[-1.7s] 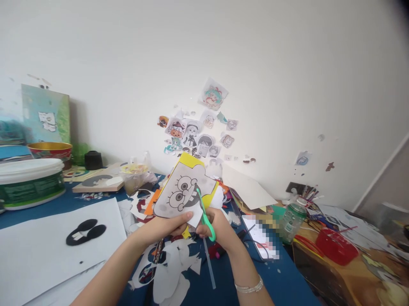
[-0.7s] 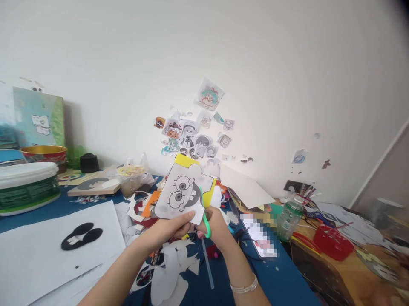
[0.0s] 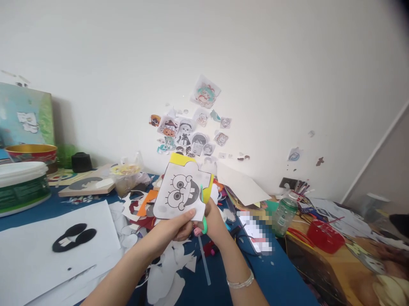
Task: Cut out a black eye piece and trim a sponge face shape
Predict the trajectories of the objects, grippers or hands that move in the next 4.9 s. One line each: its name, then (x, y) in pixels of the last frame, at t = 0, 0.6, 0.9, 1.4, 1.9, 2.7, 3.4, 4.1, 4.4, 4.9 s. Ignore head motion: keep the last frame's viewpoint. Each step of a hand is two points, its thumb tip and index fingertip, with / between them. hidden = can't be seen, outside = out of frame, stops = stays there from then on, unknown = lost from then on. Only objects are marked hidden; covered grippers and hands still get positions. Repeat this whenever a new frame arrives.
green-handled scissors: (204, 213) (202, 214) (202, 220) (213, 224) (210, 222) (211, 224) (211, 214) (220, 214) (222, 214) (219, 217)
SpongeBob face template on yellow sheet: (182, 189) (182, 187) (174, 182) (183, 201) (178, 200) (178, 200) (180, 194) (188, 196) stops
left hand: (194, 209)/(176, 235) (196, 207)/(180, 238) (184, 203)/(164, 232) (180, 223)/(155, 241) (178, 222)/(152, 240) (175, 223)/(154, 239) (184, 214)/(161, 239) (194, 215)/(173, 247) stops
right hand: (187, 222)/(193, 196) (188, 214)/(196, 191) (192, 240)/(188, 208) (206, 244)/(206, 233) (206, 240)/(202, 233) (204, 249)/(211, 235) (202, 223)/(195, 210) (219, 221)/(198, 204) (218, 220)/(200, 198) (213, 227)/(194, 210)

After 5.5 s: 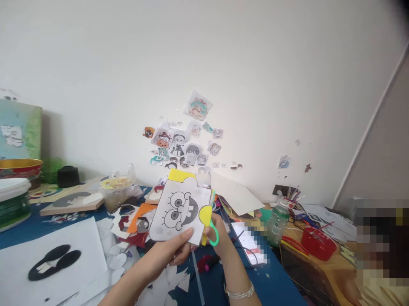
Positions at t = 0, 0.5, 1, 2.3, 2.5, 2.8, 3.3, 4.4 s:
green-handled scissors: (213, 228) (212, 228) (212, 223) (210, 221) (213, 221) (215, 221) (213, 219) (210, 218)
left hand: (192, 226)/(178, 260) (192, 224)/(177, 260) (193, 226)/(177, 259) (191, 227)/(173, 260) (190, 228)/(172, 262) (189, 230)/(167, 265) (193, 229)/(181, 259) unknown
right hand: (204, 230)/(192, 218) (201, 230)/(192, 217) (201, 226)/(193, 215) (199, 221)/(195, 217) (205, 221)/(194, 218) (215, 226)/(193, 220) (204, 218)/(196, 213) (197, 219)/(195, 215)

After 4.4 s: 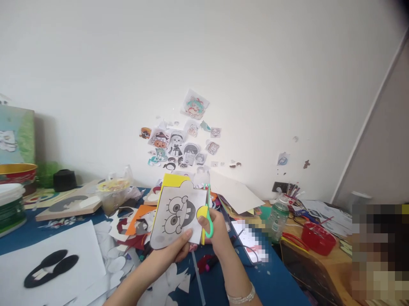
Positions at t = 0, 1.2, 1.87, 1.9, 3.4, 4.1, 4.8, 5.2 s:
right hand: (195, 220)/(194, 215) (195, 215)/(197, 214) (199, 213)/(197, 215) (199, 212)/(198, 215) (194, 214)/(195, 217) (196, 212)/(199, 216) (197, 212)/(199, 212) (200, 211)/(200, 209)

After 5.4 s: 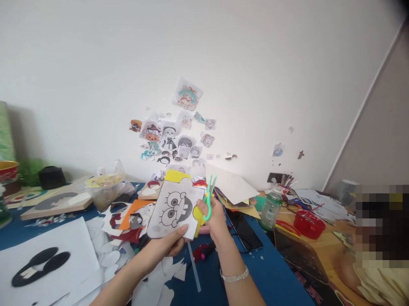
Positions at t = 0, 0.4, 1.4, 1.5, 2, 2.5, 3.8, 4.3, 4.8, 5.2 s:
green-handled scissors: (208, 200) (215, 200) (213, 202) (212, 201) (211, 199) (216, 201) (185, 217) (188, 216) (183, 217) (183, 217)
SpongeBob face template on yellow sheet: (175, 207) (181, 211) (181, 210) (180, 210) (181, 221) (189, 211) (153, 204) stops
left hand: (188, 223)/(174, 251) (189, 229)/(170, 260) (186, 213)/(179, 208) (184, 212)/(177, 208) (181, 221)/(180, 217) (201, 273)/(198, 253) (168, 210)/(161, 205) unknown
right hand: (198, 200)/(198, 196) (203, 204)/(205, 197) (202, 204)/(205, 198) (200, 204)/(204, 198) (199, 204)/(202, 191) (204, 199)/(207, 192) (169, 221)/(172, 219) (173, 226)/(181, 202) (168, 225)/(168, 217) (169, 224)/(168, 218)

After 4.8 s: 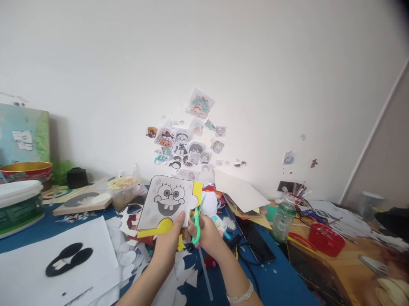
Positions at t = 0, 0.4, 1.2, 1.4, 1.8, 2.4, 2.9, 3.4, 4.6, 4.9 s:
SpongeBob face template on yellow sheet: (170, 207) (171, 206) (170, 209) (171, 210) (171, 210) (171, 210) (173, 205) (172, 204) (173, 199) (172, 198)
right hand: (184, 228)/(182, 220) (185, 227)/(183, 221) (181, 228)/(183, 218) (181, 228)/(184, 220) (183, 228)/(184, 220) (183, 228)/(187, 221) (187, 227)/(188, 218) (186, 228)/(188, 219) (191, 225)/(192, 219) (189, 227)/(193, 221)

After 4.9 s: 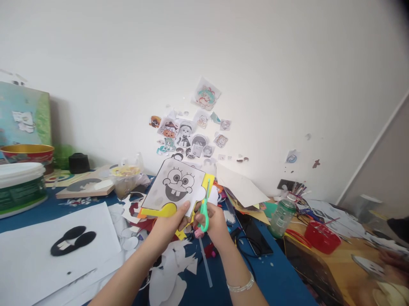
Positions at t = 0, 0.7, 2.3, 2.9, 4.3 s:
green-handled scissors: (204, 207) (205, 208) (205, 211) (205, 212) (205, 217)
left hand: (191, 200)/(186, 206) (191, 202)/(185, 211) (189, 202)/(183, 214) (186, 203)/(176, 213) unknown
right hand: (193, 217)/(196, 212) (198, 213)/(194, 211) (194, 220)/(194, 211) (195, 222)/(195, 213) (194, 228)/(195, 220)

